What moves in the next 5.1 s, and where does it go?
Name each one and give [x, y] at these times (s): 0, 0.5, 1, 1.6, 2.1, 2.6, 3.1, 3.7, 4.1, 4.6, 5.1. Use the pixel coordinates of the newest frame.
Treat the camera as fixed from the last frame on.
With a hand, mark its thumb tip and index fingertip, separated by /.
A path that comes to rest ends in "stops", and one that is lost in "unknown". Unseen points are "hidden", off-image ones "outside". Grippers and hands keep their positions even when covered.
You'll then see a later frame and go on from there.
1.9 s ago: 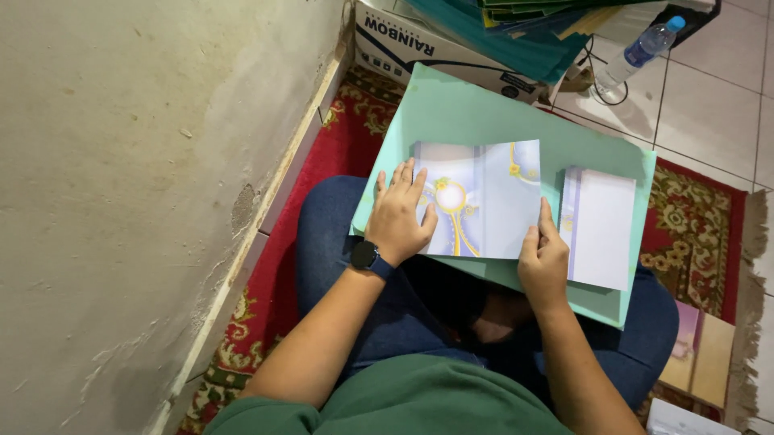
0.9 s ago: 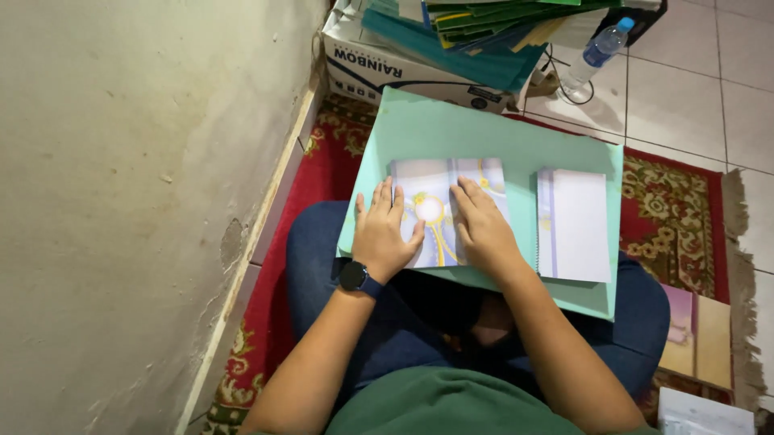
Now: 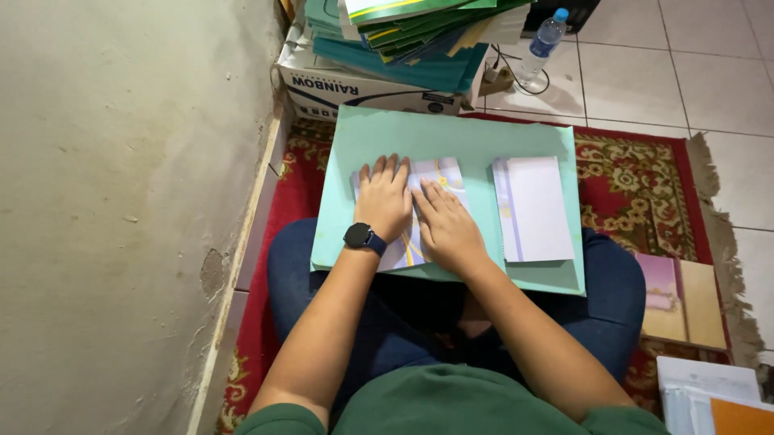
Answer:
left hand: [405, 187]/[407, 159] [403, 187]/[403, 160] [404, 189]/[404, 162] [403, 188]/[404, 164] [404, 189]/[403, 163] [426, 237]/[421, 203] [422, 204]/[411, 174] [423, 223]/[414, 190] [421, 212]/[415, 182] [422, 207]/[412, 175] [409, 195]/[408, 165]
right hand: [424, 224]/[414, 190] [416, 200]/[410, 167] [420, 223]/[417, 189] [422, 235]/[414, 203] [431, 211]/[436, 179] stops

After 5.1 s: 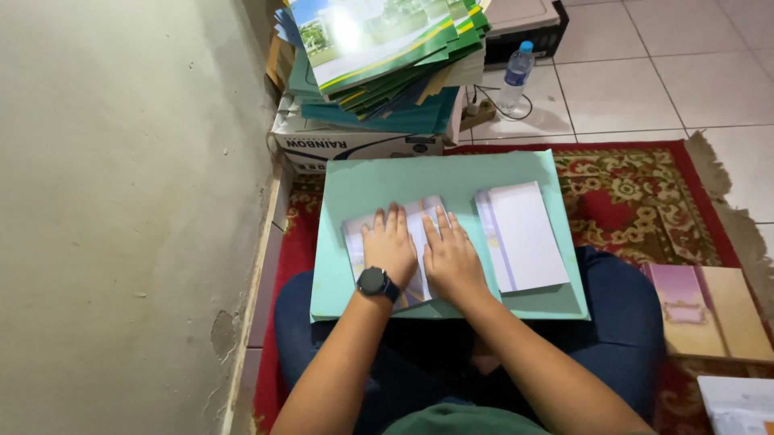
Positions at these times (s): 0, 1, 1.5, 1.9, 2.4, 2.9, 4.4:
left hand: [407, 236]/[402, 208] [416, 253]/[411, 222] [420, 279]/[410, 244] [410, 254]/[398, 223] [401, 265]/[395, 232] stops
right hand: [428, 247]/[425, 218] [427, 249]/[425, 218] [422, 254]/[424, 222] [422, 254]/[426, 220] [407, 265]/[420, 223] [420, 273]/[420, 238] [504, 252]/[509, 226]

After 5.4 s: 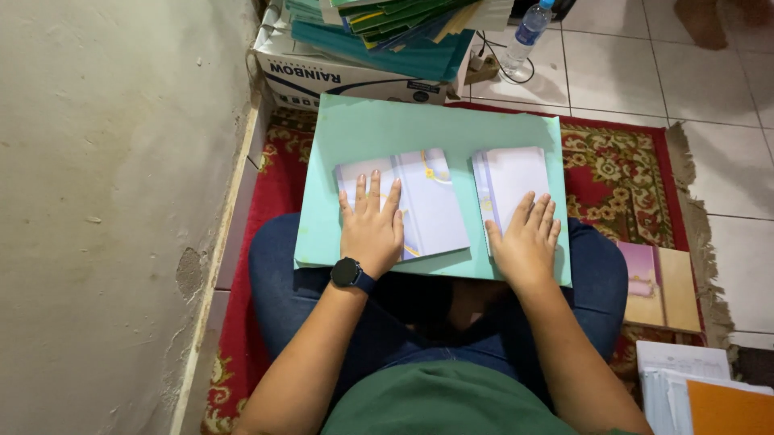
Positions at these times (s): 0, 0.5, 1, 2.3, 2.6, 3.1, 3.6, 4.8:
lavender and gold folded card: [515, 201] [525, 188] [415, 193] [404, 206] stops
left hand: [398, 212]/[397, 181] [382, 213]/[385, 188] [334, 206]/[331, 180] [368, 215]/[344, 184] [368, 215]/[344, 184] [378, 218]/[351, 186] [385, 219]/[351, 188] [395, 181]/[385, 151]
right hand: [488, 221]/[530, 196] [584, 202]/[583, 217] [465, 208]/[476, 176] [452, 218]/[461, 185] [426, 239]/[454, 188] [417, 265]/[440, 204] [391, 208]/[392, 172] [413, 233]/[406, 196]

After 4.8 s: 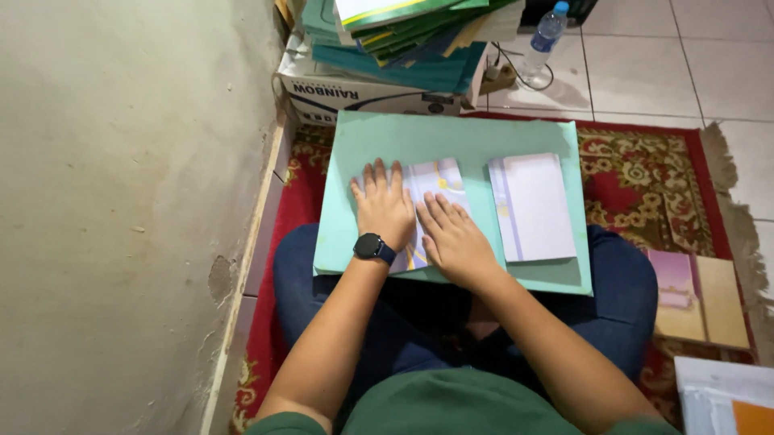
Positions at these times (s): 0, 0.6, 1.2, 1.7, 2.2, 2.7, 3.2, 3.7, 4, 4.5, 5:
lavender and gold folded card: [532, 208] [532, 208] [532, 208] [532, 208] [532, 208] [532, 208] [532, 208] [528, 207] [526, 212] [459, 173] [418, 210]
left hand: [406, 190]/[397, 162] [406, 194]/[396, 166] [403, 192]/[392, 166] [410, 195]/[398, 165] [430, 208]/[422, 175] [436, 241]/[428, 207] [435, 238]/[428, 203] [433, 236]/[428, 203] [426, 232]/[422, 200] [363, 218]/[358, 191] [374, 217]/[356, 192]
right hand: [424, 238]/[417, 203] [419, 198]/[403, 171] [421, 208]/[403, 174] [440, 210]/[443, 179] [442, 213]/[447, 179] [441, 210]/[444, 178] [480, 223]/[492, 189] [508, 226]/[540, 195] [555, 212]/[553, 199] [517, 185]/[521, 172] [471, 209]/[474, 188]

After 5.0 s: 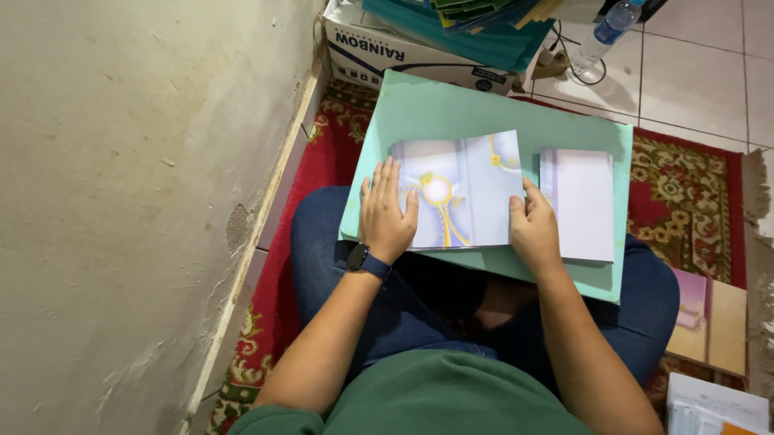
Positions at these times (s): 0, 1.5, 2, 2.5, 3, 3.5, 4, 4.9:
left hand: [414, 193]/[398, 163] [418, 198]/[412, 169] [446, 212]/[455, 182] [447, 211]/[440, 175] [447, 204]/[442, 169] [457, 173]/[455, 142] [448, 196]/[445, 160] [454, 203]/[447, 169]
right hand: [517, 202]/[522, 181] [460, 202]/[453, 176] [477, 192]/[479, 161] [457, 183]/[443, 147] [476, 205]/[485, 170] [478, 210]/[487, 174] [456, 196]/[461, 161] [478, 207]/[501, 178]

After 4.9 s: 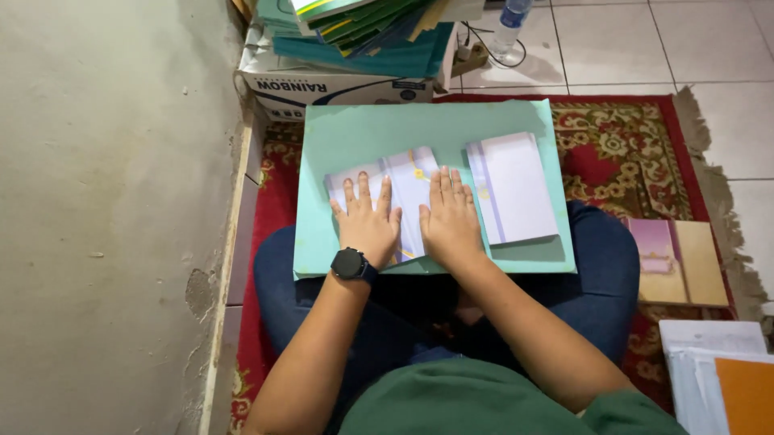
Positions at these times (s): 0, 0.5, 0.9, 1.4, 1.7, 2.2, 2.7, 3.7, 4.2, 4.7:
lavender and gold folded card: [513, 188] [512, 184] [501, 183] [395, 198] [388, 204] [388, 208] [385, 211] [384, 210] [393, 206] [385, 208]
left hand: [399, 211]/[387, 180] [397, 210]/[390, 181] [348, 219]/[346, 194] [328, 222]/[320, 189] [359, 220]/[336, 191] [375, 227]/[340, 192] [386, 231]/[344, 196] [384, 223]/[351, 198] [397, 172]/[388, 139] [411, 220]/[400, 187]
right hand: [422, 209]/[436, 176] [486, 217]/[529, 176] [542, 188]/[551, 180] [443, 199]/[453, 175] [439, 206]/[450, 177] [437, 210]/[448, 178] [399, 210]/[387, 185] [422, 201]/[418, 169] stops

